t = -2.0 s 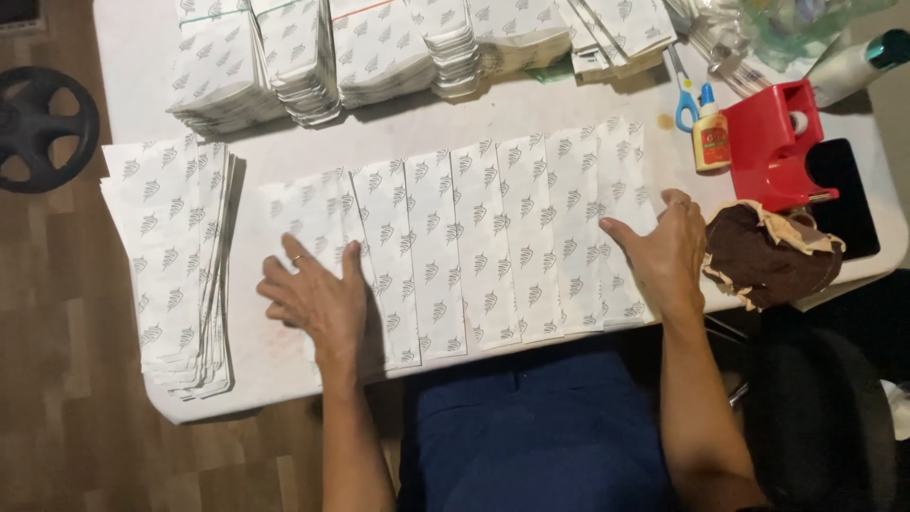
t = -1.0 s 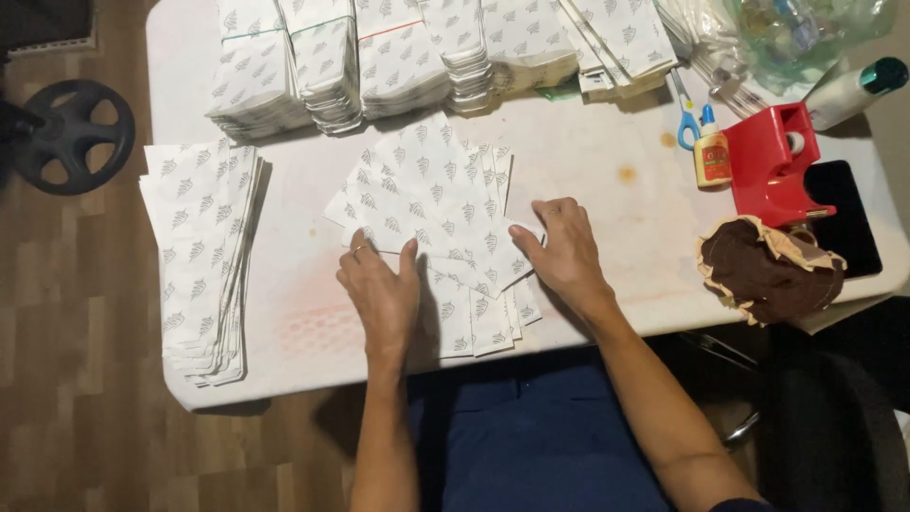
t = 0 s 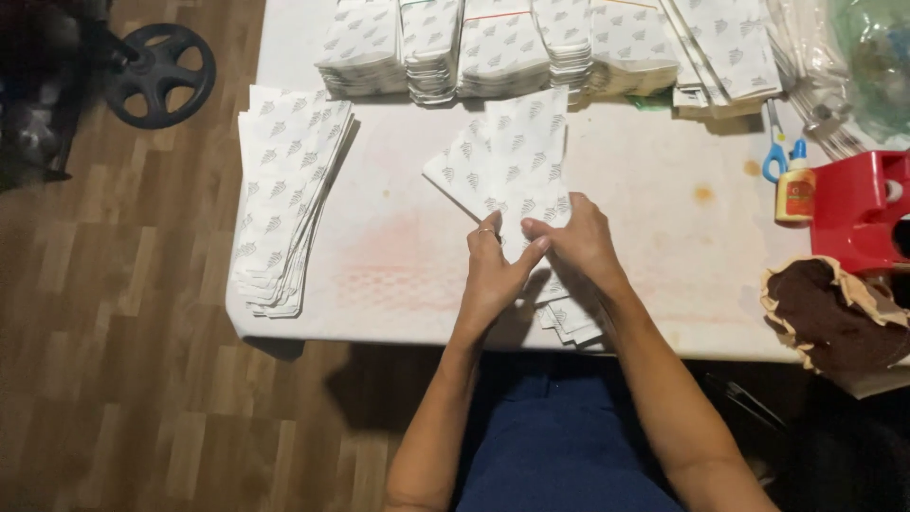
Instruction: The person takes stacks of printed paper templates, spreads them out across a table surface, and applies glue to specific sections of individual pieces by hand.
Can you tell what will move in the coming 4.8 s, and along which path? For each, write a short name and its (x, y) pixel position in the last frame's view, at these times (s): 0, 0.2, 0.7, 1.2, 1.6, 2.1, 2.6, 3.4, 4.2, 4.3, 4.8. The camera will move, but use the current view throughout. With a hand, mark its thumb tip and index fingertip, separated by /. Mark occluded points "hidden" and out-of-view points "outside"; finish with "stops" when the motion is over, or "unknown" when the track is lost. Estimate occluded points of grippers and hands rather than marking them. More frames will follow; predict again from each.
bunch of printed paper templates: (522, 206) (521, 210) (509, 221) (522, 225) (570, 242) (590, 249) (592, 260) (600, 264) (588, 259) (590, 258) (582, 265)
left hand: (549, 245)/(492, 219) (538, 232)/(482, 215) (506, 235)/(503, 203) (523, 236)/(493, 195) (496, 241)/(467, 197) (524, 259)/(491, 200) (542, 262)/(505, 202) (544, 274)/(499, 202) (549, 269)/(504, 200) (550, 265)/(504, 201) (539, 265)/(516, 204)
right hand: (520, 232)/(561, 207) (542, 227)/(553, 198) (566, 225)/(564, 226) (600, 296)/(635, 235) (633, 265)/(649, 253) (688, 259)/(697, 254) (718, 270)/(731, 269) (731, 287)/(728, 274) (697, 264)/(694, 252) (709, 261)/(699, 242) (657, 281)/(674, 251)

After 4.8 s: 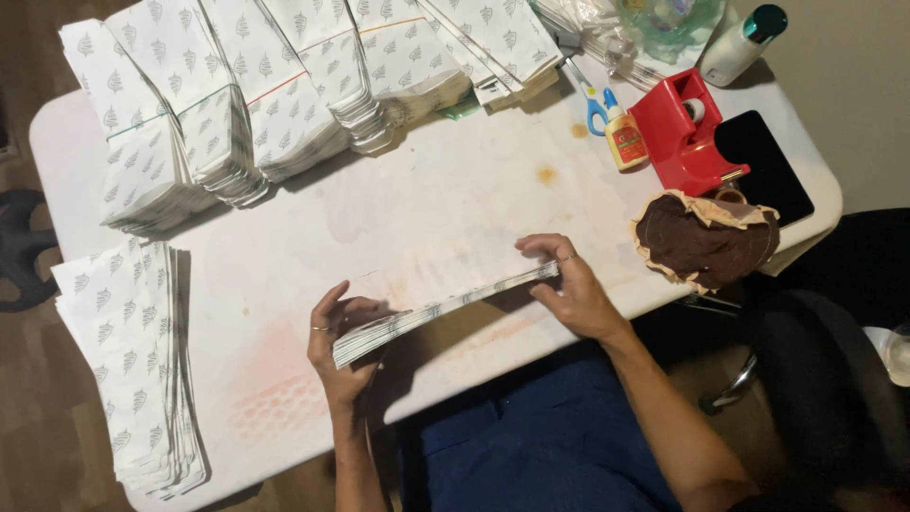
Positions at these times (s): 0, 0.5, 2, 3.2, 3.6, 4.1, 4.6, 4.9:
bunch of printed paper templates: (445, 306) (444, 322) (524, 489) (461, 428) (510, 354) (492, 261) outside (474, 92)
left hand: (402, 328)/(351, 280) (383, 351)/(357, 313) (521, 459)/(517, 458) (450, 386)/(444, 392) (537, 370)/(488, 304) (441, 317)/(438, 321) (145, 372)/(88, 393) (181, 395)/(131, 384)
right hand: (526, 284)/(525, 250) (552, 291)/(562, 259) (543, 474)/(531, 453) (566, 340)/(557, 326) (555, 329)/(502, 311) (536, 177)/(519, 155) outside (510, 95)/(514, 51)

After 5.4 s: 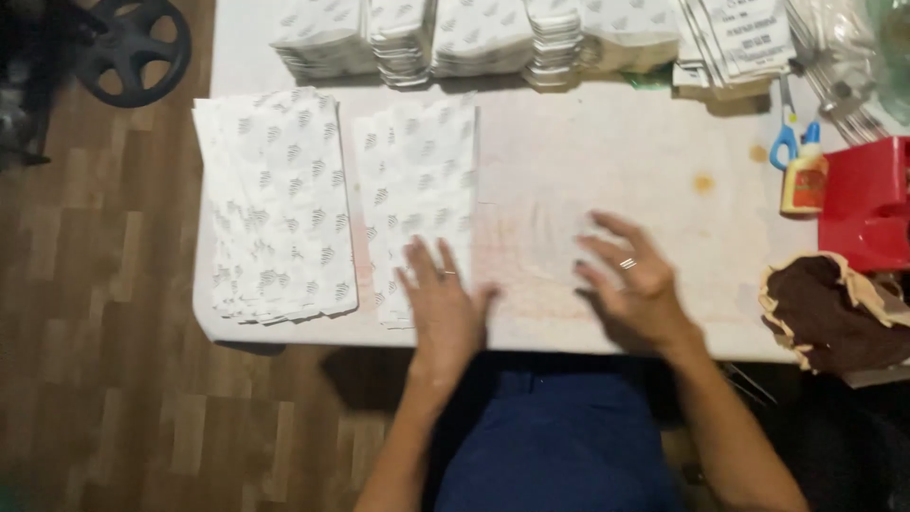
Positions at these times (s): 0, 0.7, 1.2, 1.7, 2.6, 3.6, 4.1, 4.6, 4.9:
tapered leaf-print paper template: (435, 199) (638, 208) (645, 220) (643, 223) (646, 220) (742, 223) stops
tapered leaf-print paper template: hidden (519, 202) (526, 199) (526, 199) (526, 199) (622, 210) (630, 216) stops
left hand: (489, 293)/(442, 243) (536, 299)/(541, 267) (645, 347)/(647, 318) (653, 350)/(646, 341) (641, 340)/(646, 335) (633, 347)/(639, 323) (632, 347)/(626, 340) (632, 337)/(627, 327) (622, 336)/(643, 310)
right hand: (579, 265)/(581, 241) (635, 302)/(638, 276) (647, 346)/(657, 321) (661, 347)/(665, 341) (652, 337)/(652, 313) (637, 345)/(641, 322) (646, 342)/(649, 337) (648, 335)/(652, 335) (693, 332)/(692, 318)

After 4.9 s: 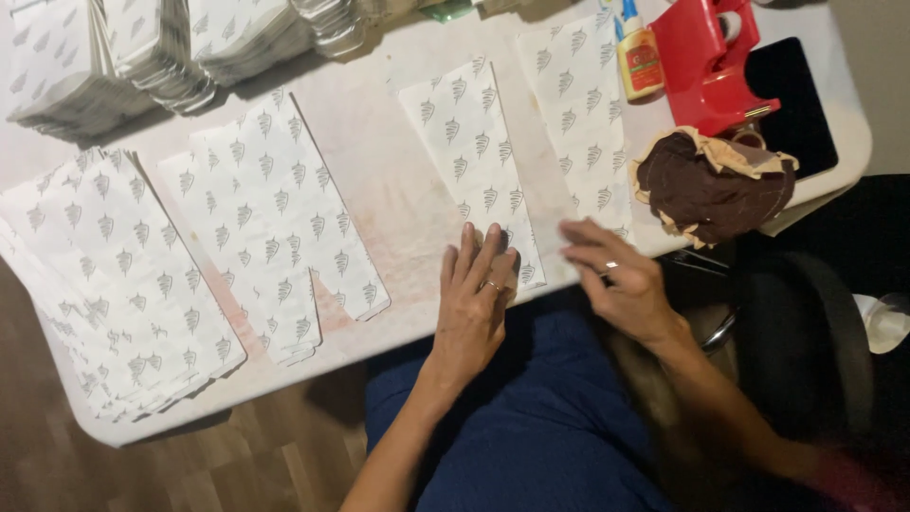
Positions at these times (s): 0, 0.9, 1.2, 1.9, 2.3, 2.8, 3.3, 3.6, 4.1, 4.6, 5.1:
tapered leaf-print paper template: (472, 168) (519, 156) stops
tapered leaf-print paper template: (303, 203) (303, 203) (339, 194) (415, 190) (413, 191) (414, 190) (468, 167) (465, 172) stops
tapered leaf-print paper template: (253, 235) (253, 235) (253, 235) (253, 235) (253, 235) (253, 235) (253, 235) (253, 235) (321, 209) (401, 196) (401, 194)
left hand: (510, 288)/(517, 257) (445, 257)/(445, 228) (392, 279)/(377, 228) (472, 316)/(464, 299) (467, 311)/(461, 308) (458, 306)/(465, 285) (515, 286)/(526, 253) (503, 291)/(510, 260) (358, 262)/(336, 227) (452, 252)/(419, 223) (462, 320)/(454, 303)
right hand: (567, 261)/(559, 248) (612, 247)/(616, 215) (568, 258)/(567, 229) (475, 311)/(474, 299) (475, 306)/(482, 302) (496, 292)/(489, 292) (558, 268)/(558, 242) (554, 270)/(557, 243) (518, 281)/(508, 254) (515, 283)/(508, 254) (462, 315)/(458, 298)

